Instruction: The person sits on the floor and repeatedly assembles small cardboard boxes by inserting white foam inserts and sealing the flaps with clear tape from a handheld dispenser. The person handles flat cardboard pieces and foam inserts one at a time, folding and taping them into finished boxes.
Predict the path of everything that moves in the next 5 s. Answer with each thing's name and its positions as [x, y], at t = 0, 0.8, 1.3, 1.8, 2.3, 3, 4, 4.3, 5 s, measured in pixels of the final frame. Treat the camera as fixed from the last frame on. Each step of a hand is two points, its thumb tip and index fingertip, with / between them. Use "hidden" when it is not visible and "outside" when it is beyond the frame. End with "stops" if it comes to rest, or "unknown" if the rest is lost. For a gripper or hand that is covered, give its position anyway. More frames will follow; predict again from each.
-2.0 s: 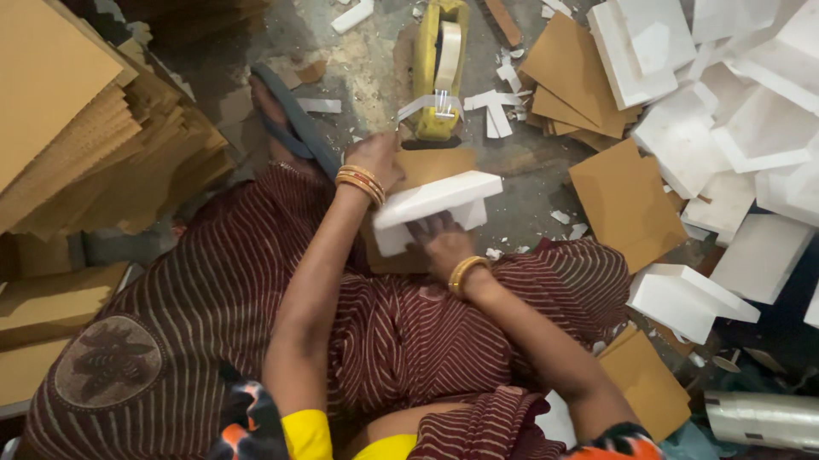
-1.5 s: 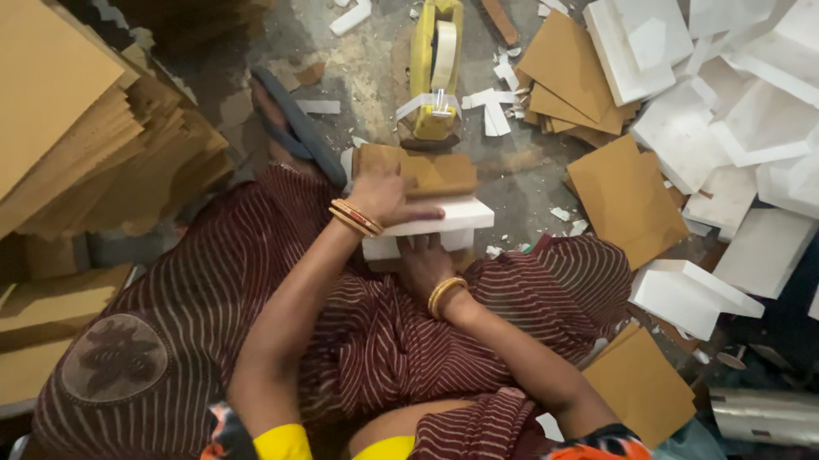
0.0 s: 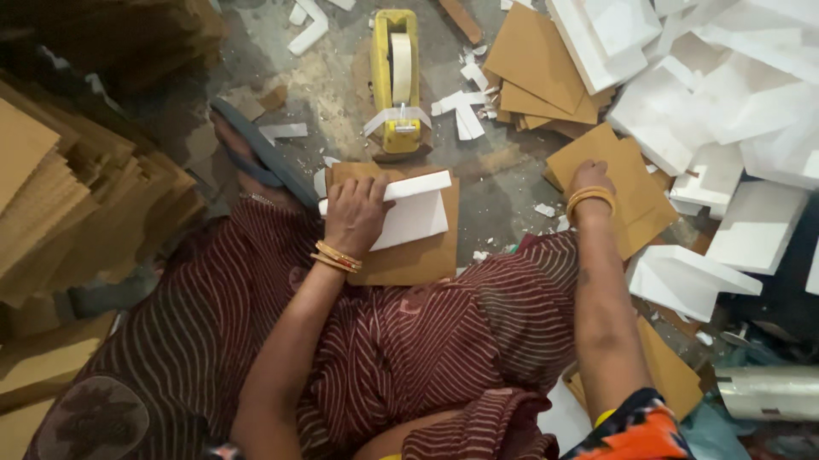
white L-shaped foam insert: [407, 208] [369, 233] [394, 183] [392, 189] [392, 188] [391, 187] [386, 183] [387, 172] [386, 174]
creased brown cardboard sheet: [614, 189] [413, 237] [380, 237] [389, 226] [381, 231] [383, 232] [375, 224] stops
left hand: [392, 202]/[383, 175] [384, 190]/[376, 179] [385, 193]/[384, 174] [400, 199]/[376, 182] [385, 201]/[374, 180] [385, 203]/[375, 180] [377, 196]/[373, 177] [382, 189]/[374, 162] [371, 184]/[373, 163]
right hand: [563, 187]/[587, 167] [451, 255]/[429, 232] [406, 263]/[385, 234] [371, 254]/[364, 225] [402, 229]/[400, 218] [417, 195]/[424, 161] [410, 121]/[407, 124] [423, 196]/[421, 196] [442, 171]/[437, 153]

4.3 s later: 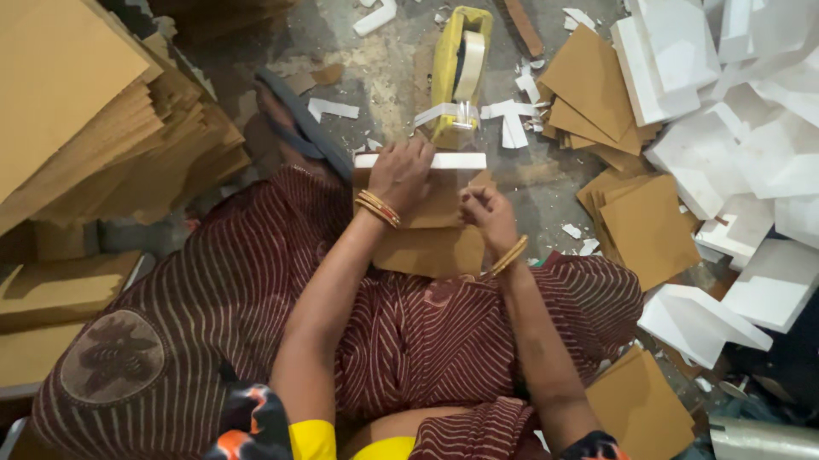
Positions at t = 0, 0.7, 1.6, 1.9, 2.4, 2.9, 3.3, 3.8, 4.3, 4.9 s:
white L-shaped foam insert: [439, 161] [437, 163] [448, 192] [450, 191] [461, 191] [490, 184] [487, 182] [488, 179] [475, 175] [475, 184]
creased brown cardboard sheet: [435, 202] [436, 202] [438, 225] [436, 224] [445, 224] [450, 219] [495, 211] [462, 213] stops
left hand: [430, 178]/[428, 149] [420, 171]/[426, 150] [434, 195]/[436, 183] [430, 195]/[437, 181] [405, 192]/[413, 169] [430, 188]/[438, 165] [444, 191]/[445, 169] [438, 192]/[443, 167] [438, 196]/[436, 166] [439, 197]/[431, 171]
right hand: [466, 191]/[464, 191] [486, 171]/[485, 153] [474, 177]/[470, 162] [470, 203]/[470, 183] [502, 134]/[495, 121] [461, 197]/[458, 192] [444, 206]/[441, 200] [474, 189]/[473, 186] [453, 156]/[458, 153] [466, 165]/[477, 158]

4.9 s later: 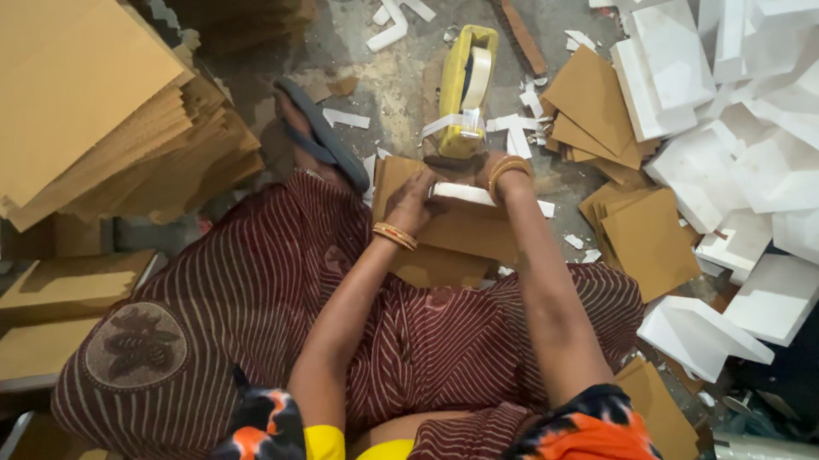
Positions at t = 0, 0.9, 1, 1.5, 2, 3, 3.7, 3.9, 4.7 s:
white L-shaped foam insert: [480, 195] [446, 176] [442, 188] [447, 189] [443, 187] [445, 174] [449, 177] [447, 176] [453, 200]
creased brown cardboard sheet: [471, 226] [449, 220] [441, 225] [444, 222] [437, 222] [441, 213] [443, 216] [444, 213] [448, 236]
left hand: [445, 207]/[438, 181] [434, 197]/[437, 174] [428, 193]/[432, 177] [441, 195]/[441, 179] [438, 195]/[437, 181] [436, 181]/[439, 171] [438, 182]/[443, 171] [438, 179]/[444, 171] [451, 205]/[459, 197]
right hand: [471, 177]/[481, 171] [456, 244]/[454, 231] [451, 258]/[452, 244] [489, 182]/[496, 148] [459, 201]/[482, 153] [470, 205]/[466, 201] [482, 199]/[486, 181] [484, 161]/[476, 157] [474, 199]/[472, 189]

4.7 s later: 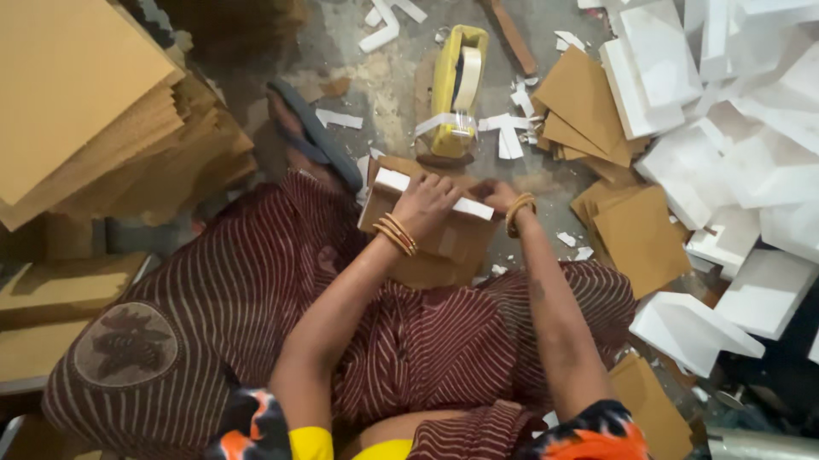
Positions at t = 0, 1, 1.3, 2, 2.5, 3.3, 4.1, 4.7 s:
white L-shaped foam insert: [450, 201] [477, 199] [468, 195] [489, 191] [474, 188] [475, 204] [482, 210] [516, 199]
creased brown cardboard sheet: [445, 236] [461, 230] [456, 228] [496, 221] [462, 219] [470, 236] [473, 242] [508, 230]
left hand: [448, 205]/[456, 196] [419, 189]/[421, 179] [417, 187]/[424, 174] [453, 194]/[447, 171] [439, 201]/[445, 176] [430, 199]/[434, 189] [471, 223]/[478, 174] [454, 205]/[446, 169]
right hand: [471, 199]/[470, 190] [501, 150]/[495, 140] [474, 144]/[468, 144] [447, 215]/[444, 206] [476, 175]/[479, 175] [469, 196]/[479, 191] [500, 234]/[502, 204] [557, 229]/[563, 204]

